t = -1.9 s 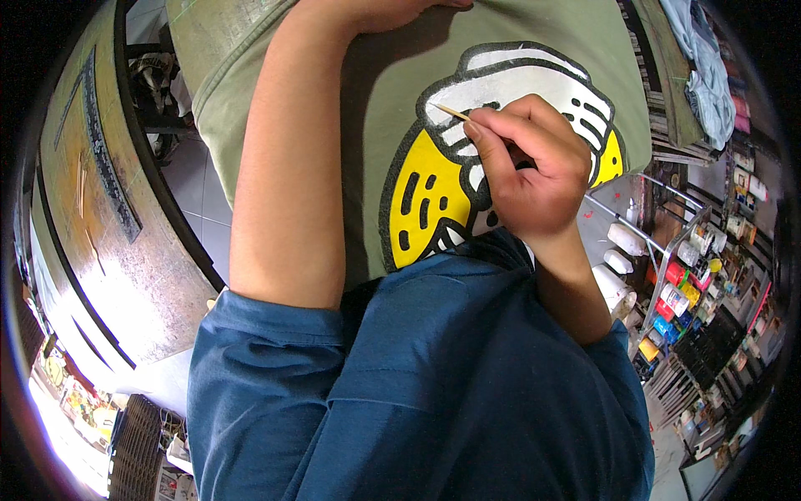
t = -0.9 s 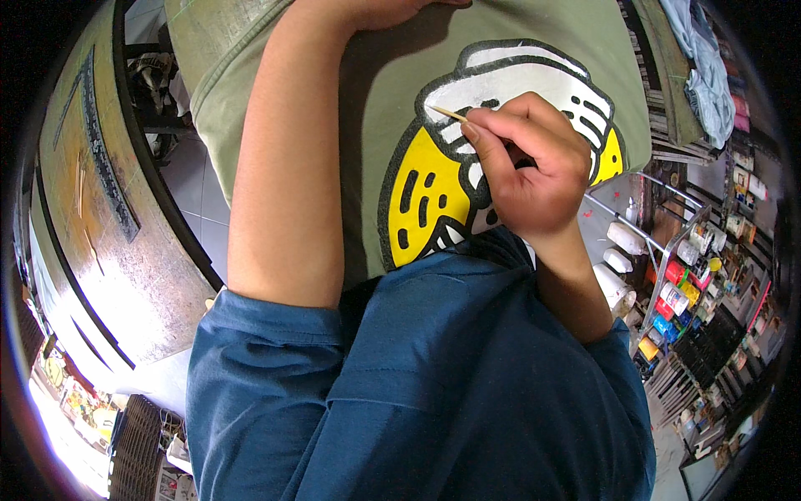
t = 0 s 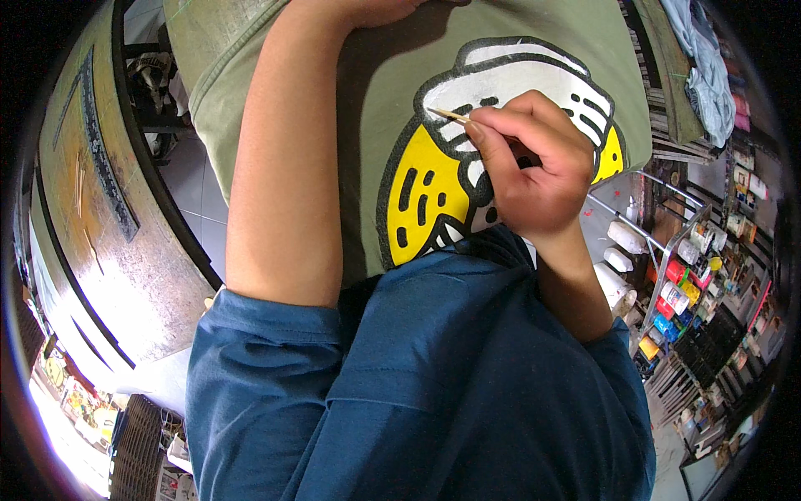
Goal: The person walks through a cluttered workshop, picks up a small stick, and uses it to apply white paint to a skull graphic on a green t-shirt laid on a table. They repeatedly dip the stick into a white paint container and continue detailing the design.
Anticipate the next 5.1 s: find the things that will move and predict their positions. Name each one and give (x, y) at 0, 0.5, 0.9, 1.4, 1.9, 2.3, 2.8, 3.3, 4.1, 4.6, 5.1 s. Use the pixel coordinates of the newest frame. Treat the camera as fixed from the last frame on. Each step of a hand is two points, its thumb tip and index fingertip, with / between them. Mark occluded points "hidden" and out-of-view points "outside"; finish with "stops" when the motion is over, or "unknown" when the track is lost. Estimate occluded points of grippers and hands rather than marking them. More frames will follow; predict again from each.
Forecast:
thin wooden stick: (454, 116) (488, 104) (481, 145) (462, 147) (460, 147) (466, 150) (462, 147) (465, 149) (463, 149) (479, 115) (484, 100)
right hand: (469, 125)/(471, 121) (500, 115)/(501, 107) (488, 158)/(496, 145) (470, 166)/(478, 155) (469, 166)/(475, 156) (473, 170)/(479, 158) (471, 164)/(475, 155) (475, 165)/(482, 159) (475, 162)/(479, 157) (499, 126)/(494, 116) (496, 113)/(496, 104)

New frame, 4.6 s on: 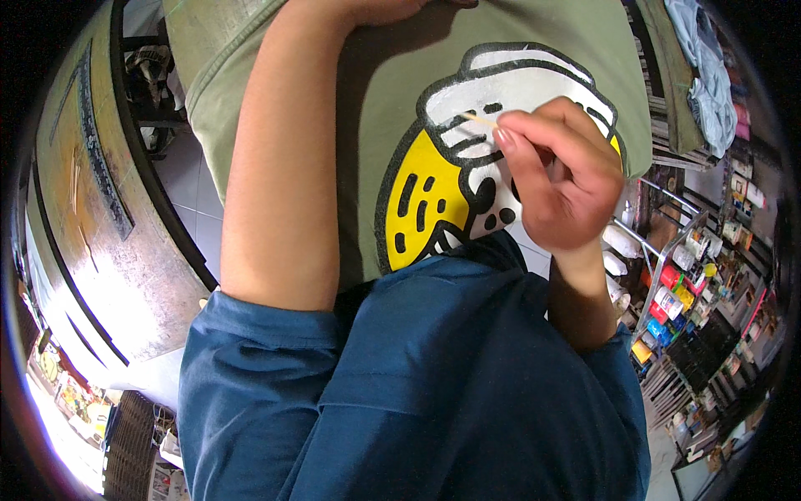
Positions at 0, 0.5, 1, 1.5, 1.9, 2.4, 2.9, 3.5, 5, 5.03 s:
thin wooden stick: (483, 121) (488, 105) (462, 111) (477, 103) (476, 103) (477, 104) (478, 105) (475, 106) (624, 200) (624, 200)
left hand: (466, 0)/outside (467, 2)/outside (466, 4)/outside (466, 4)/outside (469, 5)/outside (465, 3)/outside (463, 3)/outside (467, 5)/outside outside outside
right hand: (503, 133)/(498, 123) (500, 120)/(500, 111) (478, 124)/(479, 116) (489, 119)/(491, 114) (488, 118)/(490, 114) (488, 121)/(490, 113) (491, 122)/(491, 112) (489, 121)/(489, 113) (633, 220)/(618, 206) (630, 221)/(616, 206)

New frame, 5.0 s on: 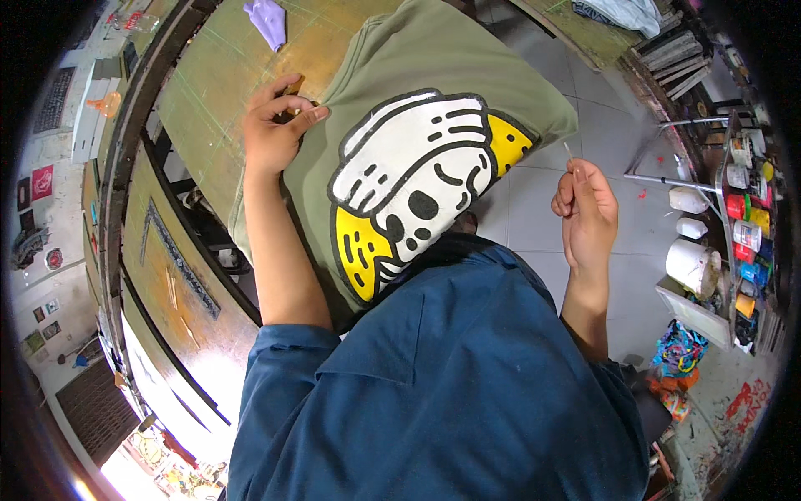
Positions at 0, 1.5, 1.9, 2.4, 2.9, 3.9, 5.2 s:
thin wooden stick: (568, 153) (537, 111) (437, 156) (423, 165) (408, 203) (362, 180) (369, 174)
left hand: (323, 112)/(311, 107) (355, 83)/(345, 76) (363, 75)/(346, 80) stops
right hand: (585, 167)/(566, 163) (534, 130)/(535, 116) (440, 169)/(437, 154) (426, 178)/(423, 168) (417, 211)/(410, 203) (375, 194)/(368, 191) (378, 184)/(373, 179)

